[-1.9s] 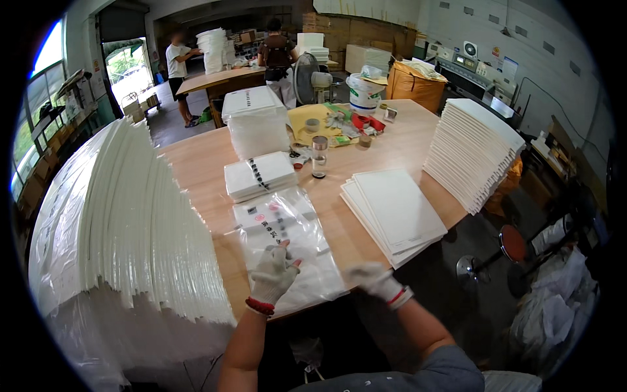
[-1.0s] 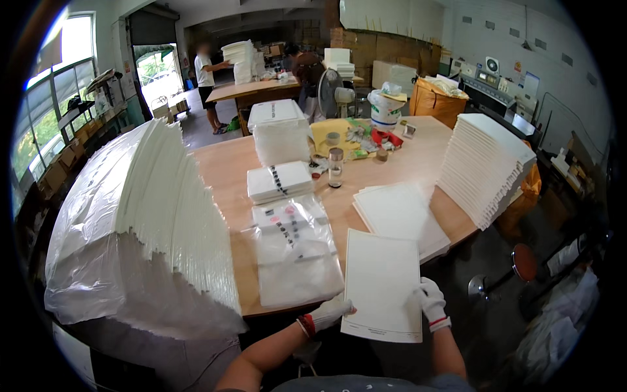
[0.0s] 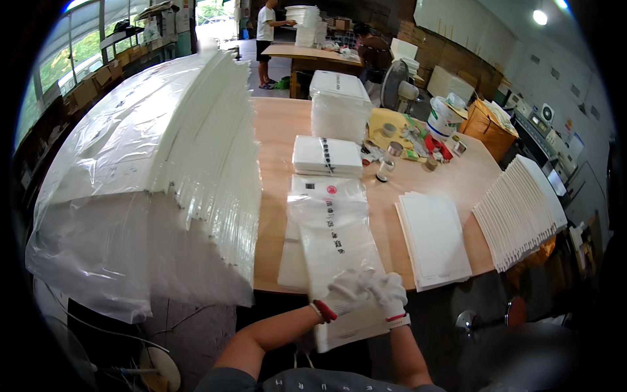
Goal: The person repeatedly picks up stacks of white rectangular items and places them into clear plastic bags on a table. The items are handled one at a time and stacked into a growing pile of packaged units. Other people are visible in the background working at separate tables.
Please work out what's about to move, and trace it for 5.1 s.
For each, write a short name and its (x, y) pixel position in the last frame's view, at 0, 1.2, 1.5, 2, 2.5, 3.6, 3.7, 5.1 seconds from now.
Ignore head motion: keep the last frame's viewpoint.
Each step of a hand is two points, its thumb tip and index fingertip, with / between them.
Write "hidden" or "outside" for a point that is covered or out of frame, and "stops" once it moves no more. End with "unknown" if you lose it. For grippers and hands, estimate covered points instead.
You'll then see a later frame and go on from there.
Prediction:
white paper pad: (343, 284) (333, 311) (343, 302) (159, 63) (139, 97) stops
clear printed plastic bag: (335, 240) (331, 312) (343, 301) (157, 69) (134, 102) stops
white paper pad: (436, 237) (436, 237) (436, 237) (436, 237) (436, 237) (436, 237) (436, 237) (405, 289)
clear printed plastic bag: hidden (333, 233) (333, 233) (333, 233) (333, 233) (344, 223) (343, 222) (336, 232)
left hand: (371, 296)/(373, 278) (278, 366)/(279, 361) (340, 364)/(342, 363) unknown
right hand: (379, 284)/(387, 277) (382, 381)/(381, 367) (366, 352)/(362, 341) (220, 117)/(203, 123) (277, 342)/(267, 336) (331, 252)/(332, 242) (329, 254)/(331, 244) (394, 314)/(388, 307)

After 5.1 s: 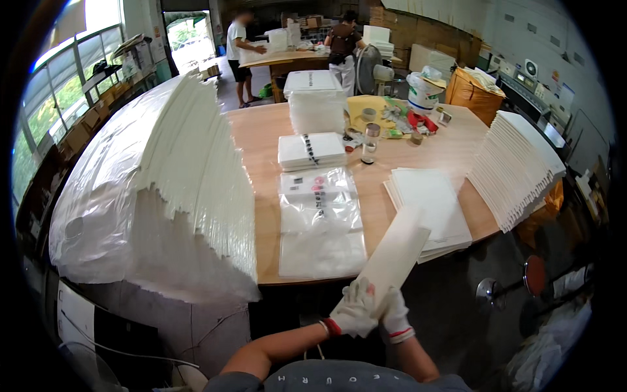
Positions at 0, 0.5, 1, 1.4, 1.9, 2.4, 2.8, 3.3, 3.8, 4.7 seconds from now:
white paper pad: (394, 260) (348, 266) (326, 265) (327, 284) (323, 295) (319, 296) (306, 250) (110, 149) (108, 138) (108, 138)
clear printed plastic bag: (320, 218) (316, 213) (317, 215) (322, 229) (321, 272) (319, 302) (305, 258) (108, 157) (105, 142) (105, 142)
left hand: (369, 310)/(365, 283) (324, 242)/(321, 229) (331, 255)/(335, 241) (288, 262)/(282, 248) (288, 322)/(282, 319) (280, 349)/(284, 348) (291, 349)/(287, 348) (51, 234)/(52, 234) (318, 266)/(314, 259) (322, 217)/(325, 213)
right hand: (393, 288)/(387, 282) (377, 297)/(375, 288) (353, 241)/(366, 226) (358, 257)/(368, 238) (364, 324)/(373, 299) (390, 353)/(386, 338) (340, 295)/(336, 283) (141, 195)/(141, 190) (308, 327)/(302, 324) (336, 243)/(338, 237)

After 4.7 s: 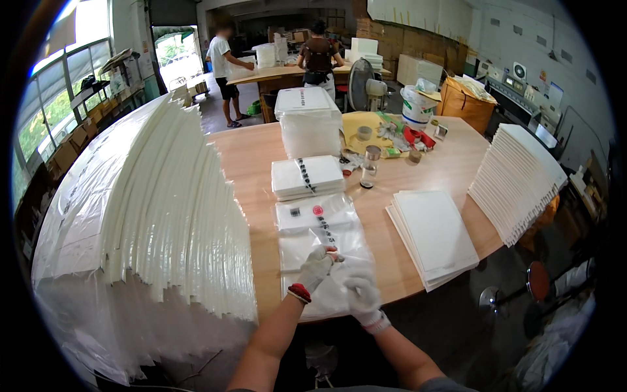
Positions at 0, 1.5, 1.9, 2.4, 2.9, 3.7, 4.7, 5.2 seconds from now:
white paper pad: (435, 234) (403, 305) (423, 296) (392, 325) (362, 288) (339, 330) (357, 305) (52, 165)
clear printed plastic bag: (323, 250) (331, 264) (331, 264) (327, 260) (342, 263) (331, 290) (357, 322) (46, 180)
left hand: (332, 253)/(334, 248) (382, 340)/(382, 319) (376, 313)/(372, 290) (337, 258)/(341, 253) (393, 305)/(391, 293) (297, 336)/(292, 332) outside unknown
right hand: (348, 281)/(350, 274) (438, 316)/(423, 316) (417, 328)/(420, 317) (411, 345)/(410, 337) (382, 317)/(383, 303) (381, 333)/(388, 308) (387, 354)/(376, 349) (109, 157)/(139, 179)

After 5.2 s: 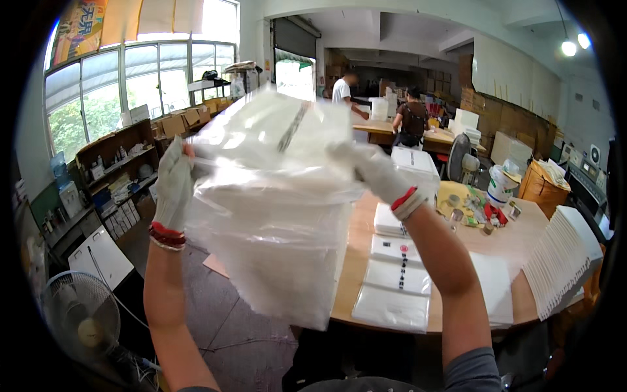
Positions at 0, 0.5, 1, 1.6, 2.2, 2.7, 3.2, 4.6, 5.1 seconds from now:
white paper pad: (274, 132) (297, 166) (301, 159) (291, 143) stops
clear printed plastic bag: (274, 138) (294, 172) (299, 163) (288, 145) stops
clear printed plastic bag: (396, 282) (396, 282) (396, 282) (396, 282) (405, 279) (410, 275) (413, 281) (410, 282) (416, 274)
left hand: (191, 163)/(196, 162) (198, 179)/(207, 175) (201, 149)/(219, 142) (351, 340)/(354, 336) (394, 303)/(391, 304) (401, 281)/(403, 279) (303, 368)/(308, 366) (411, 322)/(406, 321) (422, 292)/(422, 291)
right hand: (350, 153)/(350, 171) (361, 138)/(355, 128) (369, 153)/(353, 150) (359, 376)/(355, 377) (395, 338)/(388, 337) (416, 305)/(421, 300) (405, 336)/(402, 334) (417, 334)/(417, 332) (414, 312)/(416, 306)

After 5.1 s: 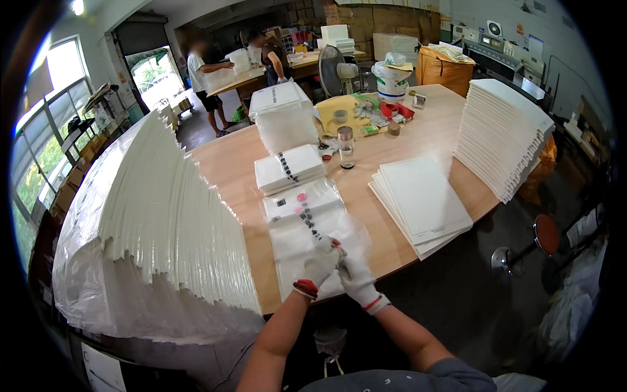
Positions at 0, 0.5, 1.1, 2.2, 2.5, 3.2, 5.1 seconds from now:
white paper pad: (424, 200) (424, 200) (425, 200) (408, 267) (369, 287) (339, 304) (91, 183)
clear printed plastic bag: (318, 230) (319, 252) (324, 243) (313, 254) (310, 256) (321, 257) (89, 189)
left hand: (337, 245)/(337, 245) (337, 257)/(341, 241) (322, 278)/(318, 262) (352, 287)/(337, 264) (372, 285)/(368, 264) (301, 311)/(295, 305) (96, 323)/(101, 321)
right hand: (343, 268)/(342, 260) (315, 270)/(316, 263) (414, 243)/(420, 221) (407, 309)/(406, 297) (388, 308)/(387, 299) (372, 294)/(379, 268) (172, 311)/(158, 297)

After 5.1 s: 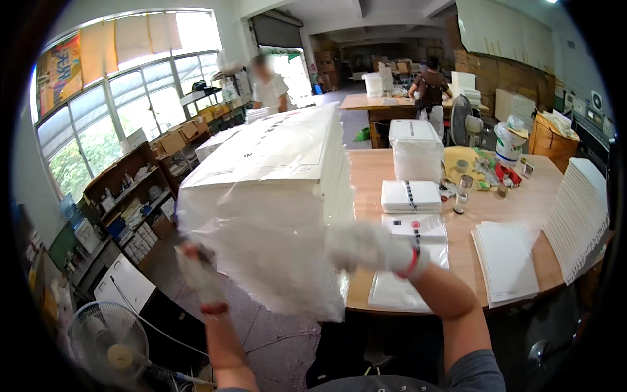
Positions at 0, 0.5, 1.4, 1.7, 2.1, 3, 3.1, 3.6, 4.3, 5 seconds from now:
white paper pad: (507, 260) (507, 260) (507, 260) (507, 260) (508, 256) (468, 290) (462, 290) (410, 308) (406, 318) (408, 318)
clear printed plastic bag: (411, 269) (411, 269) (417, 258) (412, 259) (411, 263) (411, 263) (410, 262) (413, 263) (407, 301) (399, 327)
left hand: (192, 245)/(198, 246) (411, 290)/(408, 285) (431, 255)/(431, 249) (419, 268)/(417, 255) (432, 318)/(437, 312) (427, 308)/(425, 283) (406, 278)/(395, 256) (425, 307)/(431, 294) (364, 332)/(363, 327) (372, 363)/(373, 362)
right hand: (337, 252)/(316, 241) (402, 353)/(394, 355) (408, 279)/(408, 275) (423, 299)/(422, 296) (492, 294)/(496, 285) (456, 325)/(460, 317) (458, 329)/(460, 322) (447, 293)/(462, 281) (432, 341)/(445, 318) (462, 365)/(457, 359)

